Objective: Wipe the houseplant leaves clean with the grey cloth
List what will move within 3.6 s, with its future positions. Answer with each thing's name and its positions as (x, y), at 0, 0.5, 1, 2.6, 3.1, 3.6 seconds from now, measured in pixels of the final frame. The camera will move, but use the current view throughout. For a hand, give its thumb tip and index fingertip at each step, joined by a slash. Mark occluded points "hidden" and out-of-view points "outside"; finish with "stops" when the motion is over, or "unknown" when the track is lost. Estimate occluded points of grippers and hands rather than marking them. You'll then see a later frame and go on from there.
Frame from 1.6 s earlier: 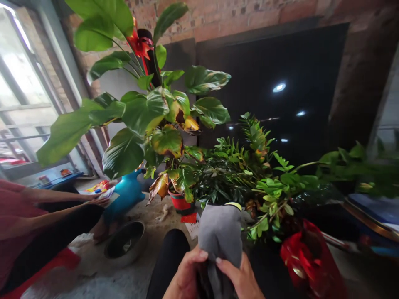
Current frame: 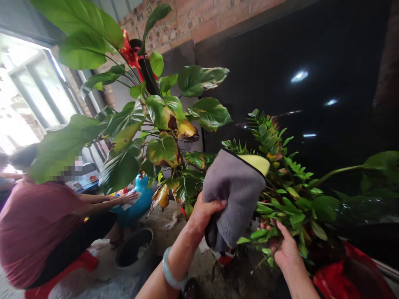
grey cloth with yellow underside: (233, 196) (219, 190) (212, 188) (188, 204) (189, 196) (191, 189)
left hand: (229, 208)/(228, 193) (215, 191)/(215, 188) (207, 188)/(210, 187) (185, 205)/(187, 206) unknown
right hand: (272, 221)/(273, 221) (271, 223)/(272, 221) (271, 224)/(273, 222) (267, 229)/(270, 224) stops

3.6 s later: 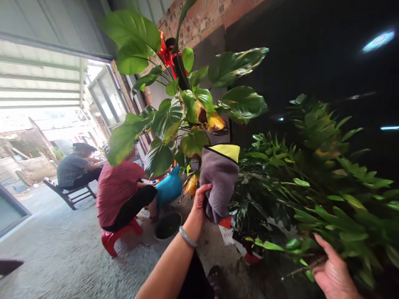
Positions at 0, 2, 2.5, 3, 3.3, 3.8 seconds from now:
grey cloth with yellow underside: (219, 180) (272, 203) (266, 208) (271, 253) (267, 228) (283, 259)
left hand: (211, 189)/(214, 187) (249, 208)/(257, 198) (252, 211)/(256, 205) (260, 254)/(267, 244) (258, 223)/(263, 215) (272, 257)/(280, 250)
right hand: (308, 236)/(313, 231) (313, 237)/(315, 234) (314, 240)/(317, 236) (319, 249)/(317, 246) (316, 248)/(319, 246) (330, 275)/(332, 257)

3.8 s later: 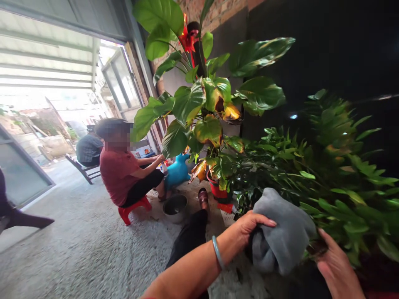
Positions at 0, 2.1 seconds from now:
grey cloth with yellow underside: (282, 231) (256, 178)
left hand: (272, 229)/(279, 225) (240, 186)/(248, 185)
right hand: (320, 250)/(325, 238) (311, 229)/(312, 227)

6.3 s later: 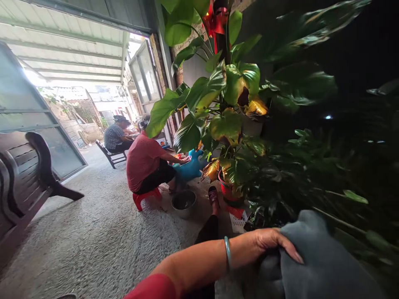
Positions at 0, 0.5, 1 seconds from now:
grey cloth with yellow underside: (318, 262) (323, 274) (311, 282)
left hand: (294, 255)/(304, 254) (303, 264)/(312, 259) (300, 266)/(306, 257)

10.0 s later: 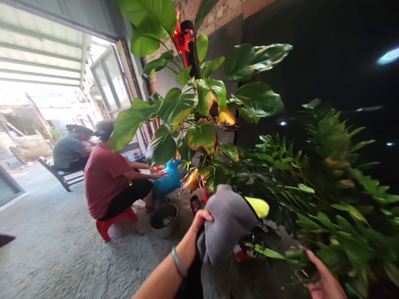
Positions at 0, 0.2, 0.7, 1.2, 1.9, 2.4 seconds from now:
grey cloth with yellow underside: (228, 221) (216, 182) (220, 185) (240, 212) (254, 189) (260, 194)
left hand: (210, 222)/(217, 212) (207, 187)/(212, 186) (211, 190)/(216, 185) (224, 212)/(228, 206) (246, 194)/(249, 192) (244, 201)/(248, 199)

